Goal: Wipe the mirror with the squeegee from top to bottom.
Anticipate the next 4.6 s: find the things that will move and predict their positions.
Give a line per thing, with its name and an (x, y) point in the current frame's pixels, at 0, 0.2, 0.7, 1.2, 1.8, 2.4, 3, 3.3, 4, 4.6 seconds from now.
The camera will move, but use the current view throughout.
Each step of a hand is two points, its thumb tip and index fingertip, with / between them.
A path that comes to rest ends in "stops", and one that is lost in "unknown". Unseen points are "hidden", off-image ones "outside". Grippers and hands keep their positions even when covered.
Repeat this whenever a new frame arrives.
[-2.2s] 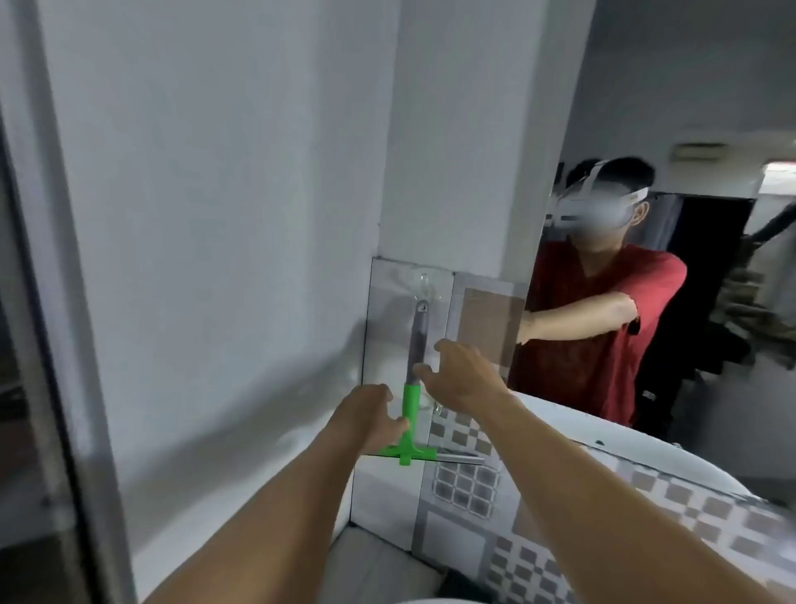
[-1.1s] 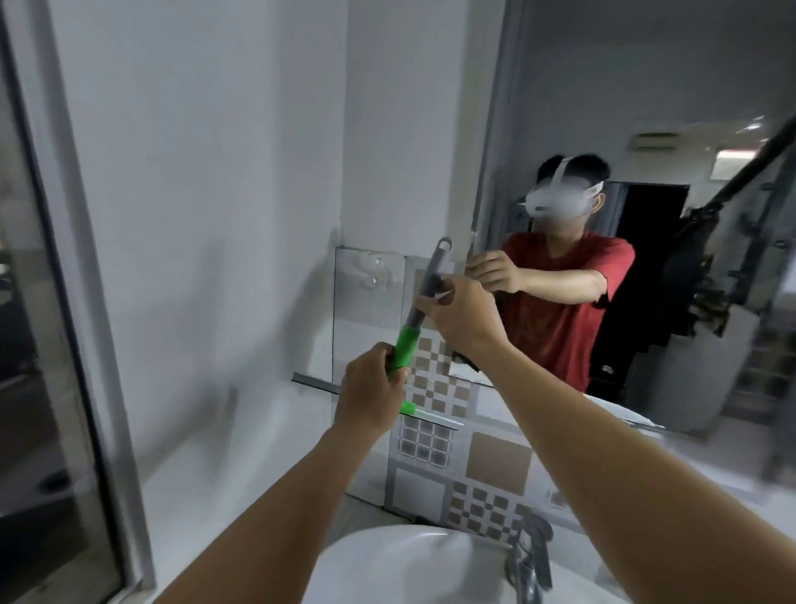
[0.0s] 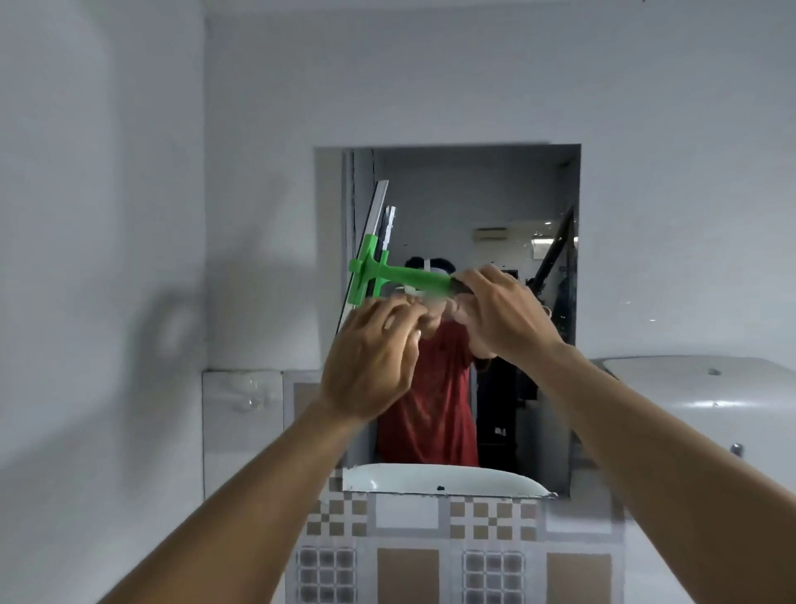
green and gray squeegee: (423, 280) (420, 260) (409, 240) (392, 230) (437, 228) (517, 220) (550, 228) (539, 269) (446, 322) (422, 317)
left hand: (409, 329)/(415, 310) (411, 396)/(411, 361) (397, 377)/(399, 319) (400, 408)/(393, 346) (398, 407)/(393, 347) (396, 410)/(392, 351) (396, 412)/(392, 351) (394, 417)/(392, 355) (385, 435)/(381, 375) (376, 435)/(381, 385)
right hand: (460, 293)/(456, 277) (452, 267)/(438, 243) (450, 251)/(417, 219) (434, 230)/(394, 204) (483, 242)/(445, 205) (544, 238)/(525, 202) (565, 260)/(567, 215) (540, 306)/(558, 262) (425, 350)/(469, 321) (452, 357)/(438, 300)

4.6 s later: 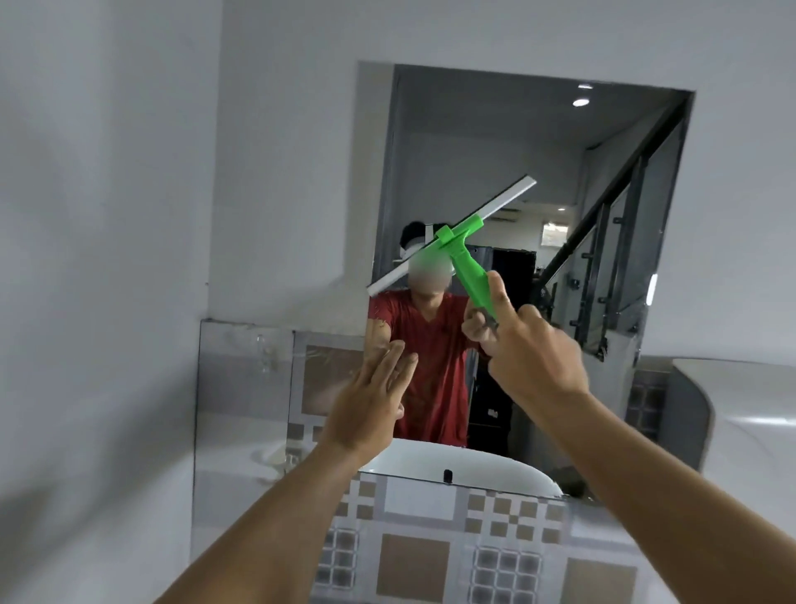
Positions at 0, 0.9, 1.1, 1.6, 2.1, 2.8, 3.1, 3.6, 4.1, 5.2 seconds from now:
green and gray squeegee: (476, 284) (593, 322) (594, 356) (525, 407) (446, 360) (493, 386) (566, 390) (580, 454) (551, 507) (518, 499)
left hand: (396, 414)/(408, 359) (427, 250)/(442, 201) (426, 255)/(442, 204) (424, 233)/(442, 177) (426, 233)/(443, 177) (421, 229)/(430, 177) (428, 296)/(445, 240) (432, 307)/(448, 243) (431, 323)/(440, 268) (421, 332)/(437, 277)
right hand: (507, 336)/(500, 265) (610, 383)/(611, 307) (598, 417)/(620, 348) (486, 429)/(546, 410) (424, 406)/(469, 365) (545, 435)/(504, 381) (624, 454)/(587, 380) (585, 521)/(607, 454) (530, 564)/(576, 504) (486, 534)/(537, 501)

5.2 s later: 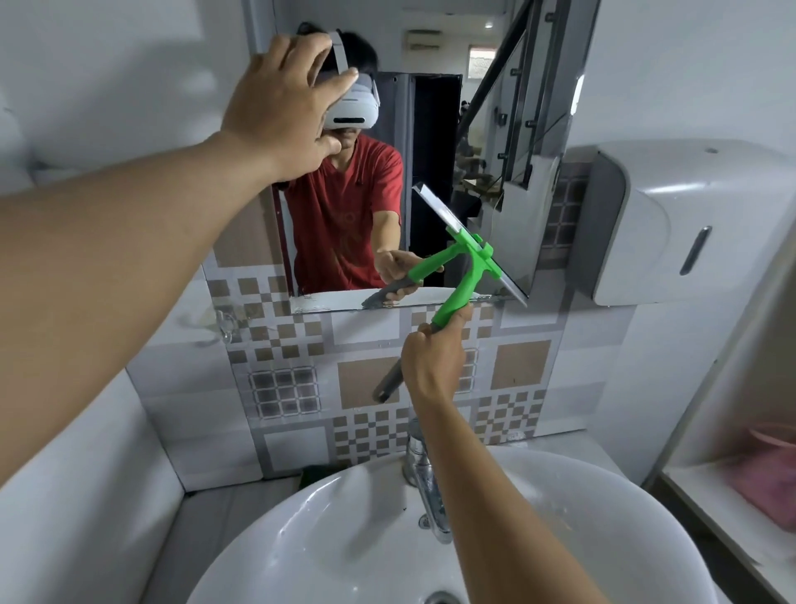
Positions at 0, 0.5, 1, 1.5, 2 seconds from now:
green and gray squeegee: (455, 301) (401, 311) (355, 323) (351, 357) (352, 383)
right hand: (428, 336)/(472, 301) (369, 329)/(417, 314) (332, 369)/(373, 320) (343, 408)/(370, 351) (355, 436)/(374, 372)

